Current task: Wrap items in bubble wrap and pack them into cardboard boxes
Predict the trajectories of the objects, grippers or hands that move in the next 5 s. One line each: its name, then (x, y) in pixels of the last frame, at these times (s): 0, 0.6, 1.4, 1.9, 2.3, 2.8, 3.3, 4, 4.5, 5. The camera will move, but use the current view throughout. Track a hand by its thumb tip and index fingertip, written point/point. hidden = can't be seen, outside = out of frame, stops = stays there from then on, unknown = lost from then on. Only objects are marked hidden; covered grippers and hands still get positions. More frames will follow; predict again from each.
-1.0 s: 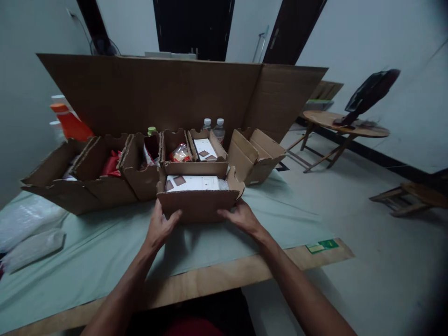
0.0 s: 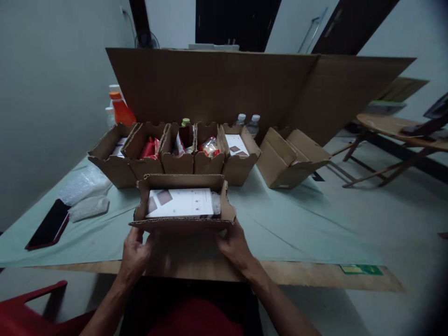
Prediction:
cardboard box with white carton inside: (184, 209) (236, 207) (298, 204) (290, 190) (277, 167) (271, 162) (265, 158) stops
cardboard box with white carton inside: (239, 154) (239, 154) (239, 154) (239, 154) (239, 154) (239, 154) (239, 154) (239, 154) (243, 159) (288, 228)
left hand: (159, 229)/(152, 216) (173, 235)/(169, 226) (280, 228)/(270, 203) (267, 216)/(259, 196) (264, 218)/(257, 199) (261, 220)/(258, 197) (258, 220)/(258, 203) (259, 221)/(265, 213) (251, 224)/(251, 207) (228, 220)/(213, 191)

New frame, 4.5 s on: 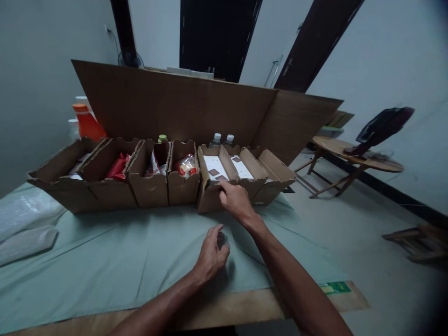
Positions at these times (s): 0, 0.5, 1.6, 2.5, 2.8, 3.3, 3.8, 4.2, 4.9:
cardboard box with white carton inside: (214, 179) (256, 256) (166, 207) stops
folded bubble wrap sheet: (27, 244) (27, 244) (27, 244) (27, 244) (27, 244) (27, 244) (43, 239) (87, 286) (128, 302)
left hand: (225, 248)/(225, 228) (199, 248)/(184, 214) (143, 237)/(137, 223) unknown
right hand: (221, 194)/(216, 192) (321, 318)/(323, 275) (184, 231)/(185, 197) (213, 226)/(211, 216) (202, 235)/(205, 219) unknown

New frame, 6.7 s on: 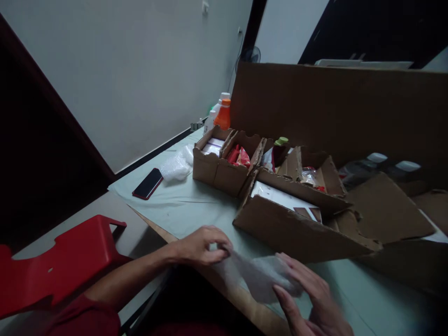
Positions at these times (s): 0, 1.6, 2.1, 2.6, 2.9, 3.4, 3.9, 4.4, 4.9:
folded bubble wrap sheet: (258, 273) (197, 211) (197, 211) (197, 211) (197, 211) (197, 211) (209, 247) (258, 275) (266, 321)
clear bubble wrap sheet: (175, 166) hidden (153, 176) (167, 185) stops
right hand: (279, 284)/(278, 269) (212, 238)/(206, 226) (214, 234)/(211, 224) (214, 234)/(211, 225) (215, 235)/(212, 225) (217, 235)/(213, 218) (253, 281)/(250, 266) (302, 307)/(294, 303) outside

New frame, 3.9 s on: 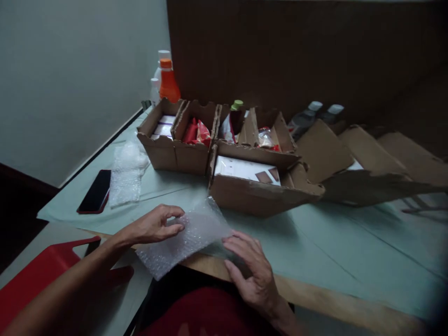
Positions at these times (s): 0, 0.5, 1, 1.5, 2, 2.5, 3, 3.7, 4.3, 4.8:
folded bubble wrap sheet: (186, 237) (234, 244) (247, 276) (253, 279) (248, 275) (250, 274) (251, 253) (249, 262) (264, 266) (266, 265)
left hand: (181, 226)/(175, 229) (224, 242)/(223, 227) (230, 230)/(237, 224) (232, 269)/(252, 260) (231, 269)/(241, 248) (212, 295)/(233, 287) (221, 251)/(221, 236) (242, 280)/(216, 235) (241, 292)/(228, 254) (247, 289)/(259, 286)
right hand: (229, 257)/(223, 247) (272, 259)/(266, 260) (302, 323)/(284, 319) (294, 306)/(279, 280) (321, 325)/(313, 296) (304, 311)/(292, 300) (289, 260)/(297, 243) (283, 244)/(280, 231) (275, 312)/(263, 301) (280, 318)/(278, 301)

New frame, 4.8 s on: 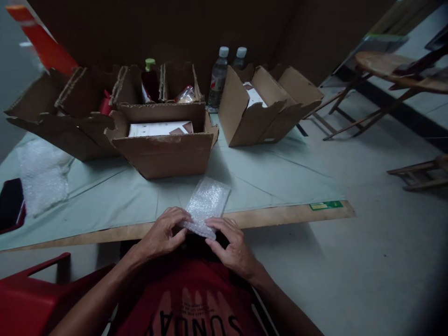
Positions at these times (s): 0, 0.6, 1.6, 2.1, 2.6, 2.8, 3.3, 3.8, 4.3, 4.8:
folded bubble wrap sheet: (206, 207) (205, 205) (201, 203) (203, 200) (198, 212) (200, 207) (197, 96) (197, 86) (188, 116) (190, 122)
left hand: (185, 229)/(194, 223) (191, 217)/(195, 216) (188, 228)/(199, 202) (190, 200)/(192, 190) (191, 214)/(185, 185) (192, 210)/(190, 187) (169, 184)/(173, 182) (171, 188)/(178, 186) stops
right hand: (209, 237)/(205, 226) (218, 223)/(215, 223) (212, 220)/(202, 216) (209, 203)/(214, 186) (210, 215)/(207, 208) (213, 210)/(216, 186) (227, 103)/(228, 101) (218, 79)/(223, 77) (202, 120)/(205, 116) (199, 128)/(201, 130)

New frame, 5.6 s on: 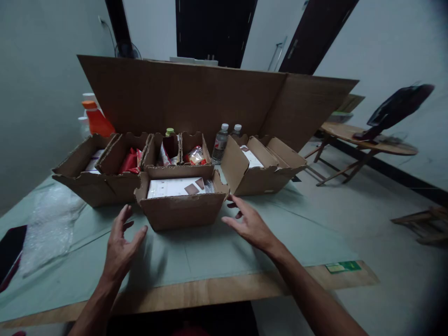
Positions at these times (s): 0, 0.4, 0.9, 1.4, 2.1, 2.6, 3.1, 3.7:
cardboard box with white carton inside: (182, 198) (190, 214) (216, 217) (217, 213) (232, 206) (233, 183) (229, 167) (226, 163)
left hand: (143, 224)/(127, 205) (159, 243)/(151, 233) (186, 255)/(178, 231) (208, 283)/(199, 248) (236, 289)/(233, 253) (242, 243)/(237, 215) (231, 217)/(227, 198) (184, 222)/(187, 219)
right hand: (224, 216)/(223, 197) (220, 234)/(218, 226) (246, 227)/(247, 219) (240, 206)/(245, 188) (246, 198)/(240, 184) (249, 200)/(238, 195) (244, 201)/(237, 198) (225, 196)/(221, 188)

